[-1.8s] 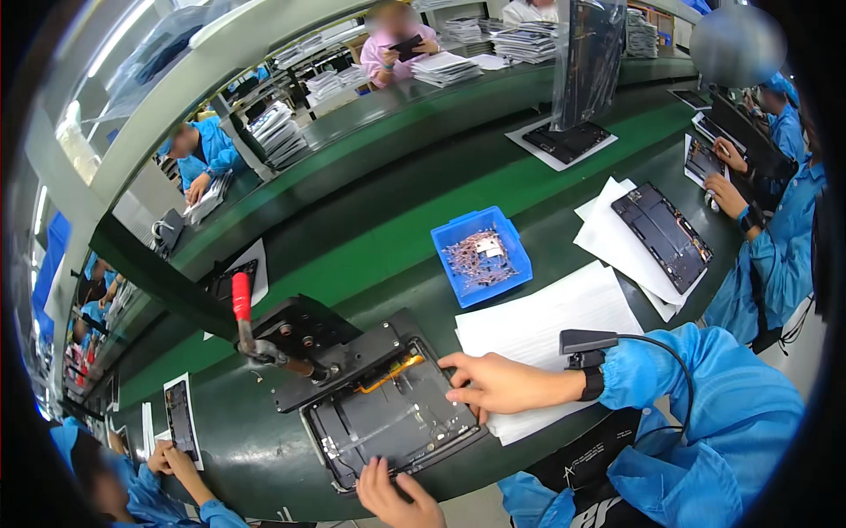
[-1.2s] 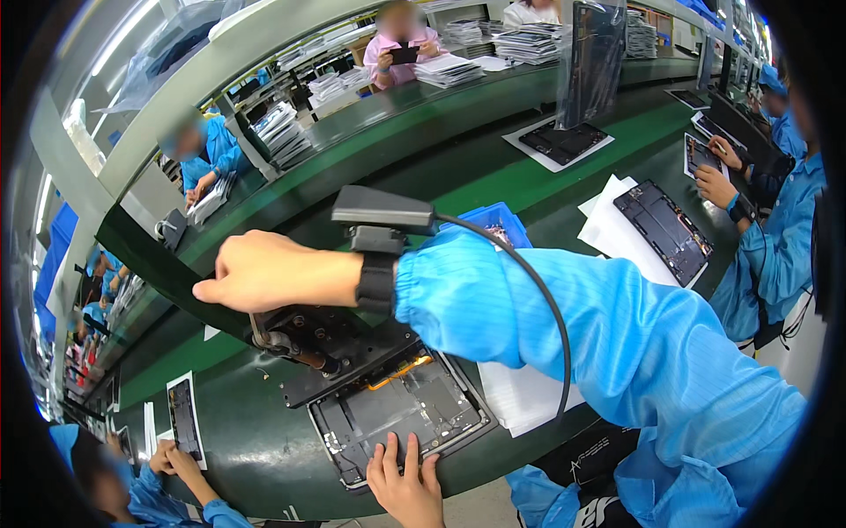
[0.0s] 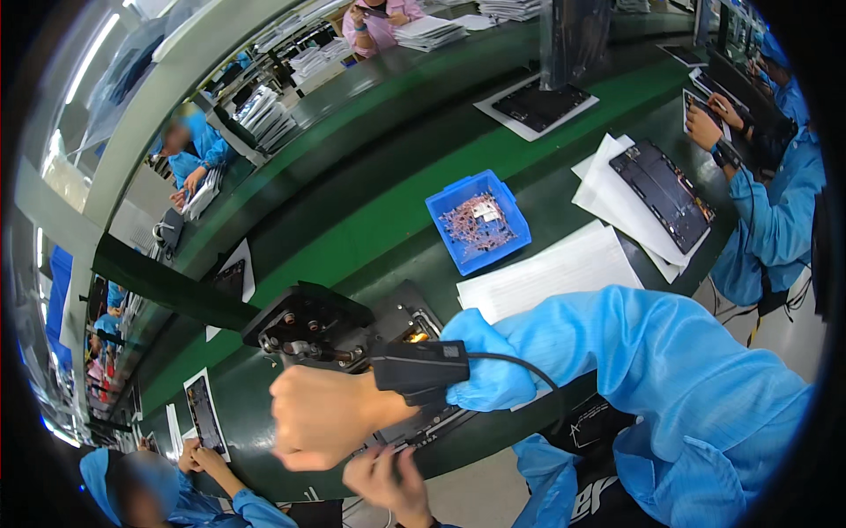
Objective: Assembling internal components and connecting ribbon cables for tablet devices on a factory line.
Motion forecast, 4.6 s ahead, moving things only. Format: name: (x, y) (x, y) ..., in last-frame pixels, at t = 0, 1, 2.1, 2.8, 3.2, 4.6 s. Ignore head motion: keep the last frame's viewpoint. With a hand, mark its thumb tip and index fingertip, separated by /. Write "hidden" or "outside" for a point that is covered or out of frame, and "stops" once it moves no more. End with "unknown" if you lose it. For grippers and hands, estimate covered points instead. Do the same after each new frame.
black tablet housing with orange ribbon cable: (420, 396) (587, 315) (578, 310) (579, 320) (582, 310) hidden
black tablet housing with orange ribbon cable: (539, 103) (539, 103) (539, 103) (539, 103) (527, 112) (596, 304)
black tablet housing: hidden hidden hidden (447, 130) (420, 161) (420, 161)
white foam sheet: hidden hidden hidden (429, 140) (409, 170) (409, 170)
white foam sheet: (555, 284) (555, 284) (561, 272) (560, 304) stops
white foam sheet: (537, 110) (537, 110) (537, 110) (537, 110) (519, 114) (595, 303)
red-handled press lever: (307, 420) (268, 248) stops
left hand: (399, 451)/(376, 451) (586, 374)/(587, 371) (582, 360)/(583, 361) (603, 365)/(603, 356) (602, 362)/(599, 355) (507, 382)/(505, 386)
right hand: (176, 367)/(197, 373) (654, 300)/(652, 278) (649, 241)/(638, 237) (420, 102)/(426, 116) (531, 108)/(534, 106) (665, 304)/(655, 285)

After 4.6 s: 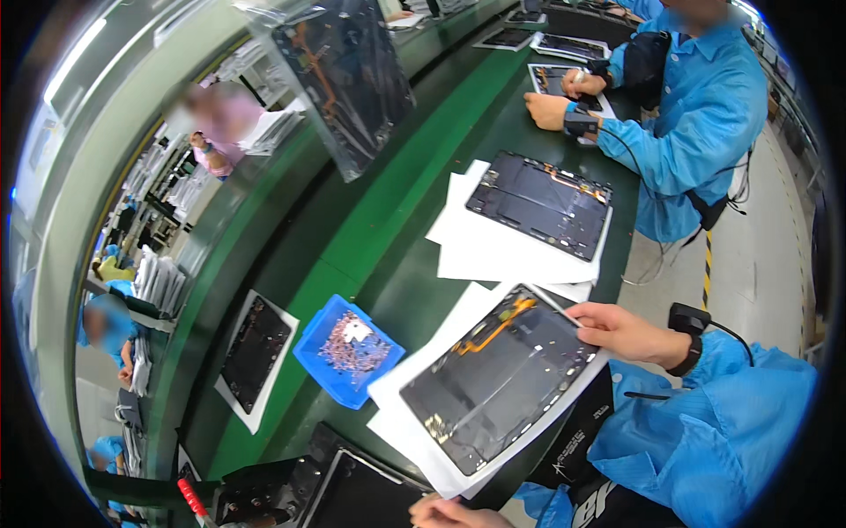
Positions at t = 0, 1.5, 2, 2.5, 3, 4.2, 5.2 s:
small component with thin wires: hidden (326, 354) (485, 388) (504, 370) (508, 313) (470, 344) (471, 344)
left hand: (438, 497)/(442, 496) (462, 459)/(452, 458) (479, 384)/(492, 382) (505, 377)/(512, 377) (475, 338)/(467, 327) (485, 381)/(487, 364) (489, 384)/(489, 366)
right hand: (576, 334)/(557, 319) (336, 358)/(333, 349) (515, 398)/(504, 387) (517, 363)/(511, 360) (525, 310)/(527, 309) (482, 336)/(480, 324) (480, 341)/(482, 327)

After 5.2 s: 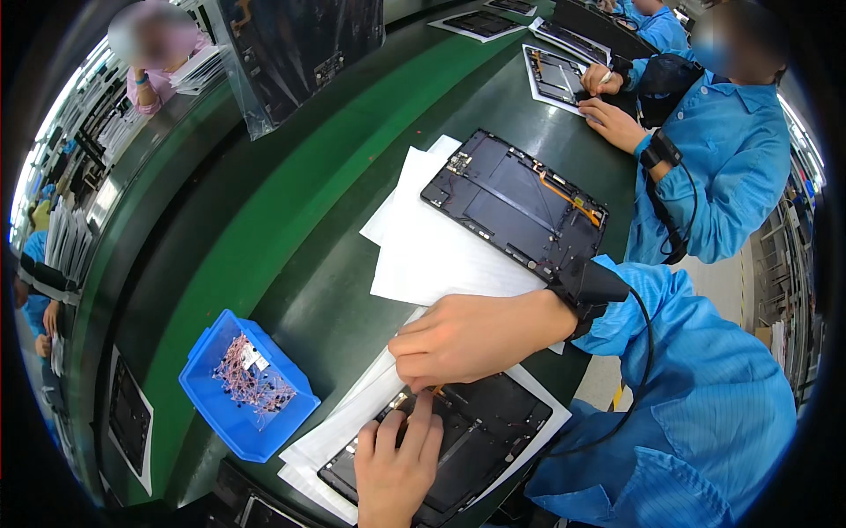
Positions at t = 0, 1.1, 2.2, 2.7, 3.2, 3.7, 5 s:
left hand: (432, 436)/(432, 414) (431, 435)/(435, 418) (420, 431)/(422, 424) (417, 411)/(410, 398) (414, 414)/(413, 388) (412, 419)/(415, 390) (422, 422)/(435, 393)
right hand: (425, 386)/(428, 368) (457, 397)/(419, 379) (435, 396)/(427, 390) (453, 394)/(456, 381) (465, 399)/(464, 388) (463, 412)/(458, 401) (428, 379)/(429, 355)

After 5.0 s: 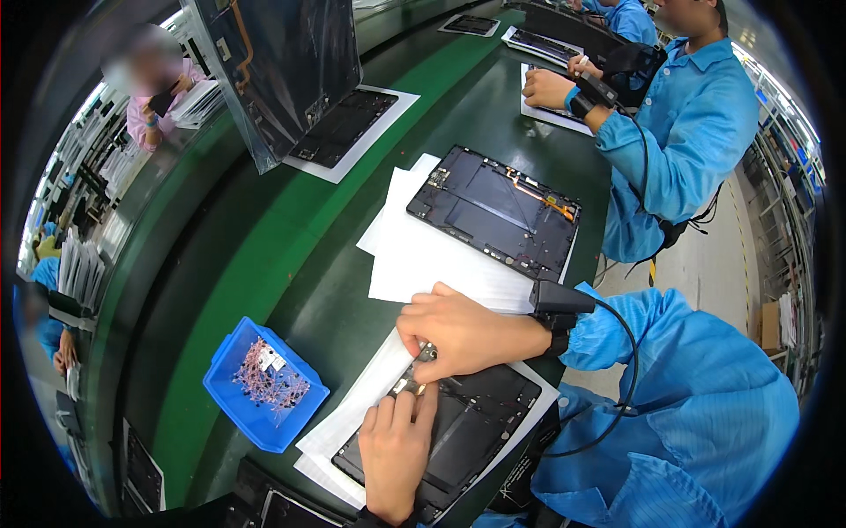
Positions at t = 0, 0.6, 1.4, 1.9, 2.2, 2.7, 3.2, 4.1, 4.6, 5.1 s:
black tablet housing with orange ribbon cable: (440, 430) (435, 427) outside outside outside outside outside outside (436, 434) (440, 427)
left hand: (420, 415)/(430, 387) (389, 507)/(388, 513) outside outside outside outside outside outside (469, 489)/(471, 484) (476, 485)/(479, 479)
right hand: (422, 374)/(420, 353) (487, 384)/(489, 363) (342, 525)/(326, 503) outside/(177, 524) unknown

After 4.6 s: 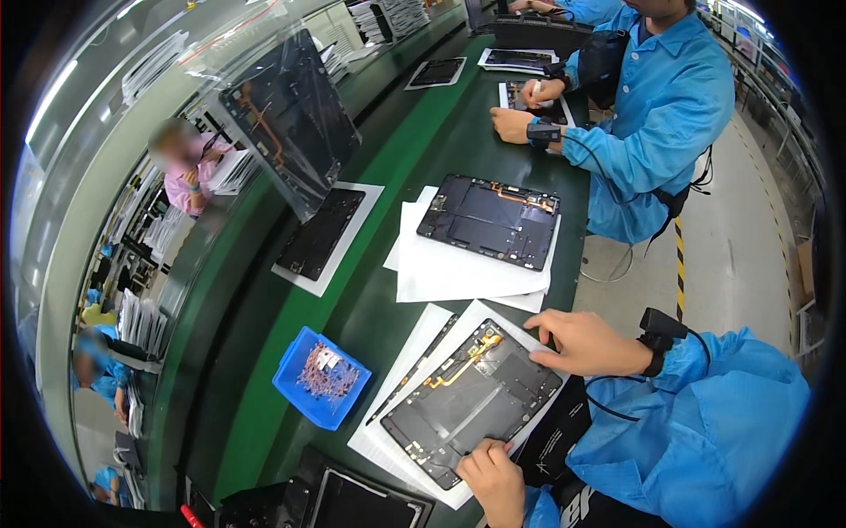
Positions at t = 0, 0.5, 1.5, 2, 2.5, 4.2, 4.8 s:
black tablet housing with orange ribbon cable: (471, 403) (473, 395) (457, 406) (462, 386) (453, 407) hidden hidden
black tablet housing with orange ribbon cable: (321, 232) (321, 232) (321, 232) (325, 232) (299, 276) (447, 387) (462, 398)
white foam sheet: (468, 396) (468, 396) (427, 437) (424, 416) (424, 416) hidden hidden
white foam sheet: (326, 239) (326, 239) (326, 239) (328, 239) (302, 283) (458, 396) (466, 406)
blue plastic parts bin: (321, 378) (321, 378) (321, 378) (321, 378) (333, 353) (312, 410) (312, 410)
left hand: (502, 452)/(502, 446) (507, 447)/(508, 440) (523, 429)/(511, 430) (488, 439)/(479, 435) (359, 384)/(353, 369) (434, 457)/(409, 447) (468, 457)/(453, 420)
right hand: (537, 355)/(539, 331) (525, 348)/(536, 338) (258, 316)/(263, 308) (366, 168)/(385, 158) (333, 225)/(342, 209) (501, 331)/(501, 322) (318, 406)/(317, 400)

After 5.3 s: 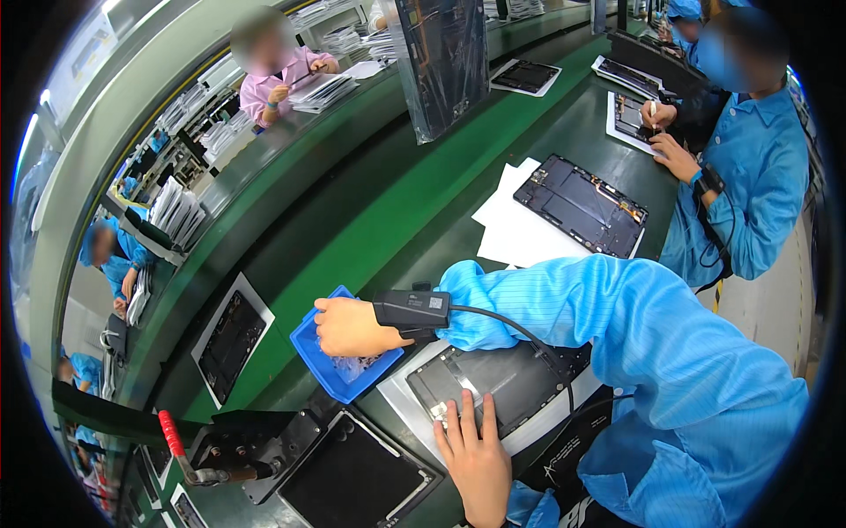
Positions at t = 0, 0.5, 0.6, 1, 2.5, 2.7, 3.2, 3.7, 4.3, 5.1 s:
small component with thin wires: hidden hidden (321, 331) (450, 408) (527, 284) (515, 326) (511, 326) (509, 329) (528, 335) (516, 326)
left hand: (489, 435)/(487, 398) (483, 433)/(480, 402) (484, 433)/(481, 402) (456, 409)/(436, 393) (500, 341)/(502, 326) (492, 366)/(500, 348) (502, 365)/(511, 345) (502, 369)/(512, 347) stops
right hand: (351, 344)/(346, 340) (337, 333)/(332, 325) (337, 335)/(337, 326) (462, 404)/(468, 395) (523, 270)/(520, 275) (510, 322)/(514, 319) (515, 325)/(513, 312) (523, 328)/(519, 315) (531, 327)/(531, 319) (513, 320)/(512, 311)

